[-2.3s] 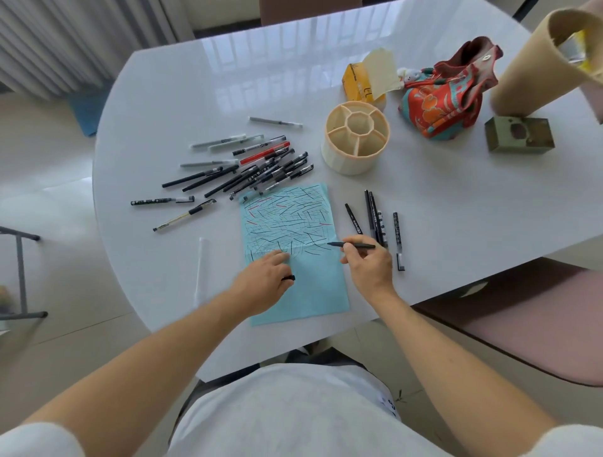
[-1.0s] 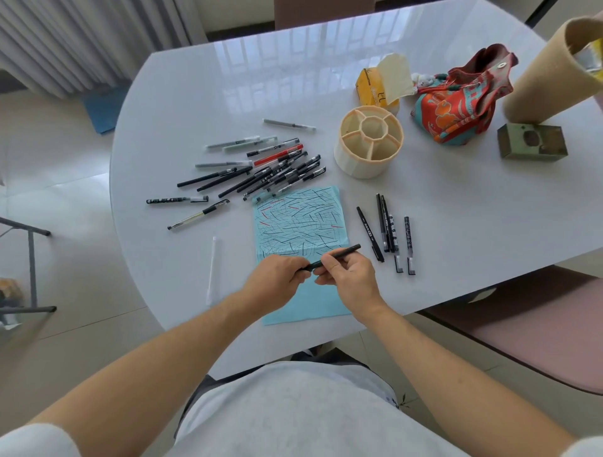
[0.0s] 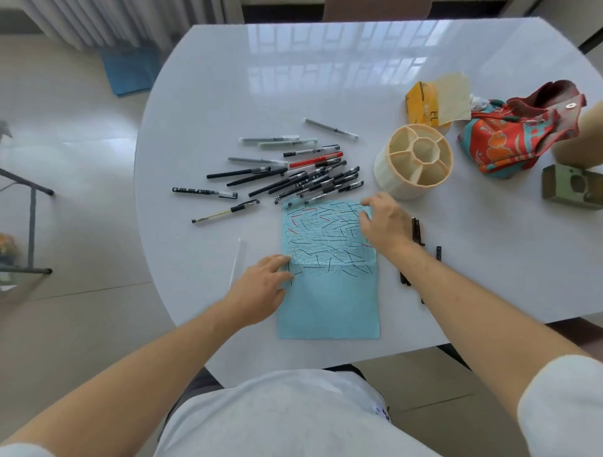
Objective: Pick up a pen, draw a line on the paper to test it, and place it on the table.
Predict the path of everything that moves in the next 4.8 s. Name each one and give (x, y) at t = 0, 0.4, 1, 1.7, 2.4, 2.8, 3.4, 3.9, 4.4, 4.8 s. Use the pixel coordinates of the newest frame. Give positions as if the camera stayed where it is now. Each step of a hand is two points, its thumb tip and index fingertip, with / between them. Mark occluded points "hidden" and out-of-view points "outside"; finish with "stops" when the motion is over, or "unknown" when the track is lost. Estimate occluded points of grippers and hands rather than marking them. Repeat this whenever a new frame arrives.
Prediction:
clear pen with black cap: (335, 192) (326, 187) (375, 282) (449, 277) (407, 278) (389, 284) (339, 271) (254, 259) (245, 256) (239, 266)
capless clear pen with black grip: (316, 204) (316, 204) (316, 204) (316, 204) (316, 204) (316, 204) (316, 204) (315, 198) (374, 204) (398, 289)
left hand: (280, 287)/(292, 275) (277, 288)/(290, 278) (343, 292)/(340, 303) (306, 277)/(298, 278) (321, 296)/(316, 294) (334, 290)/(330, 289) (309, 286)/(308, 293) (241, 280)/(241, 277) (249, 284)/(247, 276) (305, 298)/(310, 263)
right hand: (365, 211)/(365, 203) (347, 201)/(337, 195) (363, 279)/(357, 285) (439, 270)/(433, 275) (396, 277)/(389, 284) (381, 284)/(379, 285) (330, 272)/(329, 279) (341, 195)/(329, 193) (362, 210)/(366, 206) (376, 285)/(371, 281)

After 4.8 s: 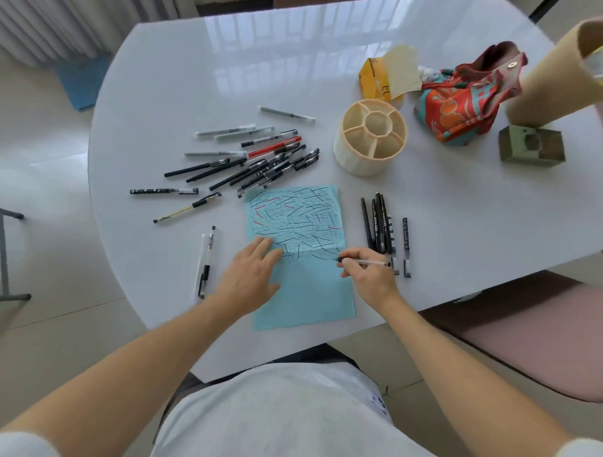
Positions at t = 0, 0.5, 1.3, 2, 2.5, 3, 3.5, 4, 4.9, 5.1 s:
capless clear pen with black grip: (364, 262) (371, 253) (363, 240) stops
clear pen with black cap: (296, 167) (296, 167) (296, 167) (295, 180) (334, 230) (379, 252) (339, 271) (359, 266) (319, 258) (301, 255)
left hand: (278, 284)/(279, 249) (277, 288)/(280, 252) (266, 291)/(270, 255) (249, 289)/(263, 259) (284, 266)/(288, 247) (287, 277)/(286, 280) (281, 290)/(281, 287) (282, 284)/(281, 282) (279, 274)/(279, 272) (271, 274)/(268, 278)
right hand: (345, 262)/(340, 258) (356, 253)/(352, 253) (354, 242)/(372, 248) (316, 176)/(302, 173) (323, 234)/(324, 236) (362, 252)/(359, 258) (328, 272)/(324, 270) (348, 266)/(345, 267) (308, 258)/(306, 263) (290, 257)/(289, 260)

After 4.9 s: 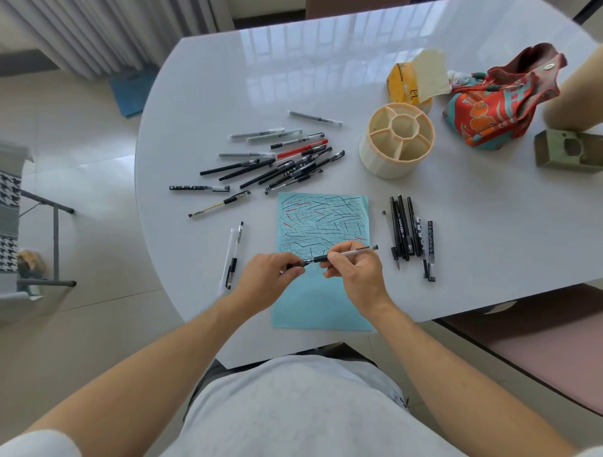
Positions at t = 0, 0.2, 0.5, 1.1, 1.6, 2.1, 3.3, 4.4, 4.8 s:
clear pen with black cap: (341, 254) (323, 252) (278, 238) (215, 250) (228, 242) (223, 256) stops
clear pen with black cap: (295, 181) (295, 181) (295, 181) (289, 191) (316, 196) (363, 281) (385, 267) (356, 264) (384, 231)
left hand: (301, 268)/(301, 267) (293, 268)/(291, 272) (261, 260)/(259, 265) (206, 274)/(199, 267) (234, 262)/(233, 255) (331, 290)/(329, 296) (318, 284)/(316, 282) (325, 273)/(323, 275) (320, 269)/(320, 247)
right hand: (330, 255)/(328, 259) (313, 252)/(312, 255) (269, 239)/(271, 245) (309, 186)/(297, 183) (319, 197)/(319, 190) (350, 285)/(344, 286) (374, 269)/(369, 267) (347, 264)/(343, 268) (384, 228)/(385, 228)

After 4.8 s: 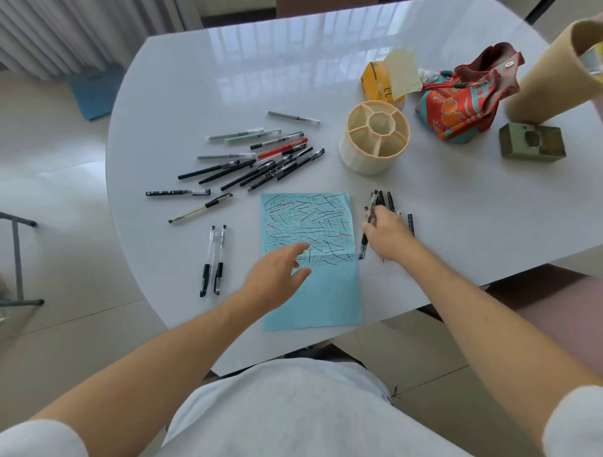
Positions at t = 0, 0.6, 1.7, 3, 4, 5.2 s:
clear pen with black cap: (368, 226) (377, 215) stops
black pen with clear cap: (301, 164) (301, 164) (341, 275) (362, 260) (337, 263) hidden
left hand: (308, 268)/(307, 245) (258, 287)/(269, 265) (306, 284)/(306, 286) (297, 282)/(295, 276) (311, 278)/(307, 278) (259, 282)/(270, 257)
right hand: (368, 223)/(369, 223) (326, 181)/(322, 176) (330, 275)/(322, 279) (356, 261)/(354, 263) (330, 264)/(329, 266) (325, 198)/(322, 192)

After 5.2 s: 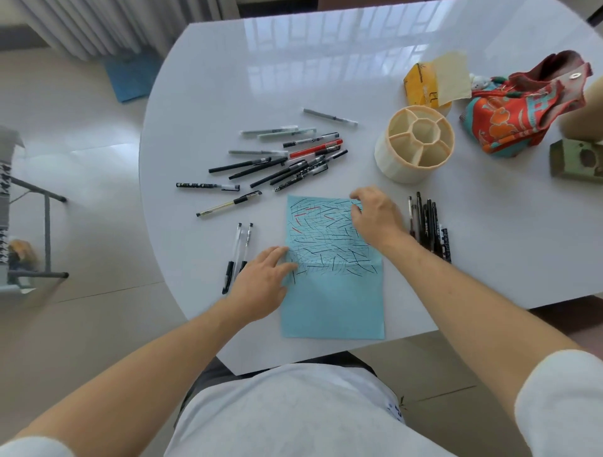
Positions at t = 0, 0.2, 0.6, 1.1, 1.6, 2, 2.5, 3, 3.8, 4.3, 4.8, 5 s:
black pen with white pattern: (301, 178) (297, 178) (328, 177) (381, 292) (402, 285) (345, 280) (362, 285) (354, 278) (410, 251) (403, 248) (396, 245) (393, 244)
black pen with white pattern: hidden hidden (323, 166) (323, 166) (323, 166) (323, 166) (323, 166) (323, 166) (323, 166) (318, 168) (361, 206) (359, 267)
left hand: (282, 285)/(294, 261) (281, 286)/(296, 260) (283, 287)/(294, 261) (349, 301)/(346, 306) (309, 298)/(304, 300) (309, 299)/(304, 299) (313, 294)/(311, 293) (324, 290)/(320, 301) (298, 286)/(295, 263) (292, 292)/(297, 263) (298, 277)/(300, 259) (328, 285)/(328, 286)
right hand: (357, 205)/(353, 198) (321, 181)/(308, 176) (334, 188)/(331, 182) (367, 294)/(361, 296) (391, 283)/(385, 283) (335, 281)/(335, 281) (354, 285)/(353, 285) (347, 276)/(344, 282) (399, 237)/(403, 235) (339, 170)/(326, 164) (353, 215)/(351, 216) (346, 269)/(342, 274)

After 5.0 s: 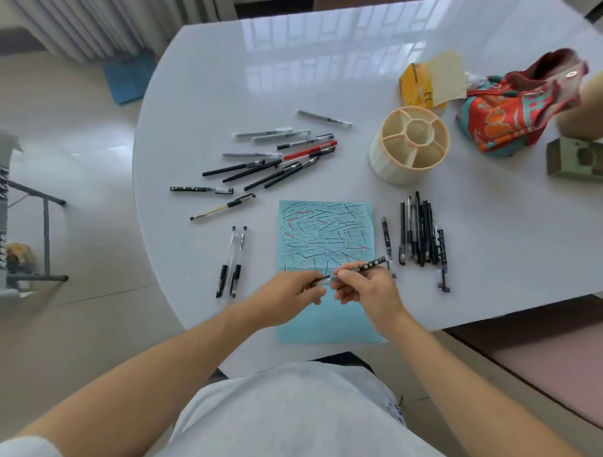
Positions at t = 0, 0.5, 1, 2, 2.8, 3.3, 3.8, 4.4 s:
black pen with white pattern: (353, 270) (408, 278) (336, 287) (334, 287) (352, 271) (343, 279) (385, 247) hidden
left hand: (322, 289)/(323, 290) (298, 291)/(292, 293) (289, 300)/(287, 299) (294, 291)/(291, 288) (314, 287)/(311, 295) (315, 288)/(310, 299) (281, 291)/(286, 265) (269, 298)/(283, 274)
right hand: (340, 273)/(336, 278) (394, 279)/(389, 278) (327, 289)/(323, 286) (329, 287)/(324, 285) (346, 270)/(342, 272) (337, 274)/(332, 281) (383, 241)/(381, 235) (244, 205)/(229, 203)

